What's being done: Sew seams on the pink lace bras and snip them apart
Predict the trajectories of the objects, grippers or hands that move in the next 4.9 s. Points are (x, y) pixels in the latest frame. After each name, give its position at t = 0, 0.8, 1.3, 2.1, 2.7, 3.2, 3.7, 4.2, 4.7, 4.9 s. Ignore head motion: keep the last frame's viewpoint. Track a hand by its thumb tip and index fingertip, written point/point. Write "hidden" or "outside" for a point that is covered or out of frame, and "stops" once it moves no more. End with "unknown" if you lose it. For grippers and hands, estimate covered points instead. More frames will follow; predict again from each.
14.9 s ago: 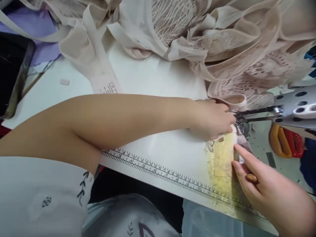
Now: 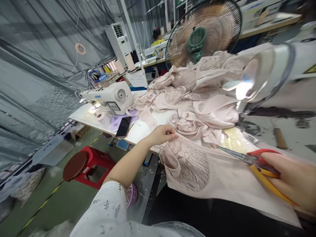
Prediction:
pink lace bra: (197, 170) (208, 168) (201, 167) (210, 203) (208, 204) (207, 203) (215, 199) (207, 197) stops
scissors with red and orange handles: (257, 163) (267, 168) (261, 178) (239, 178) (220, 176) (217, 174) (223, 176) (220, 175) (217, 169) (213, 167)
left hand: (180, 137)/(172, 137) (191, 133)/(185, 134) (186, 134)/(182, 134) (194, 183)/(186, 180) (208, 192)/(201, 184) (201, 192)/(192, 186) (207, 208)/(202, 204) (206, 184)/(195, 180) (208, 182)/(194, 179) (208, 180)/(195, 179)
right hand: (254, 167)/(261, 170) (266, 168)/(282, 179) (263, 177)/(279, 187) (235, 185)/(247, 186) (220, 191)/(230, 190) (225, 190)/(232, 186) (231, 188)/(238, 186) (223, 184)/(234, 184) (217, 179)/(229, 180) (215, 177)/(227, 179)

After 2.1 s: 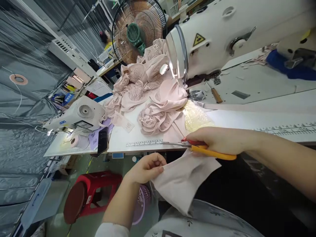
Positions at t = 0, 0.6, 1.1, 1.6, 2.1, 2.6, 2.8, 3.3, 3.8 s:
pink lace bra: (182, 179) (181, 180) (181, 180) (184, 173) (179, 175) (178, 173) (179, 173) (181, 176) (176, 171)
scissors with red and orange handles: (194, 146) (182, 151) (180, 151) (184, 151) (182, 150) (178, 147) (176, 147) (177, 151) (210, 180)
left hand: (165, 169)/(163, 168) (178, 170)/(175, 165) (174, 173)/(169, 170) (181, 185)/(178, 183) (174, 164)/(170, 164) (175, 161)/(169, 163) (175, 160)/(169, 163) (181, 161)/(181, 162) (176, 157)/(174, 162)
right hand: (192, 154)/(201, 149) (184, 164)/(190, 160) (189, 162)/(191, 156) (191, 158)/(194, 154) (186, 157)/(191, 154) (180, 155)/(188, 152) (180, 154)/(187, 151) (185, 157)/(189, 154) (206, 196)/(217, 194)

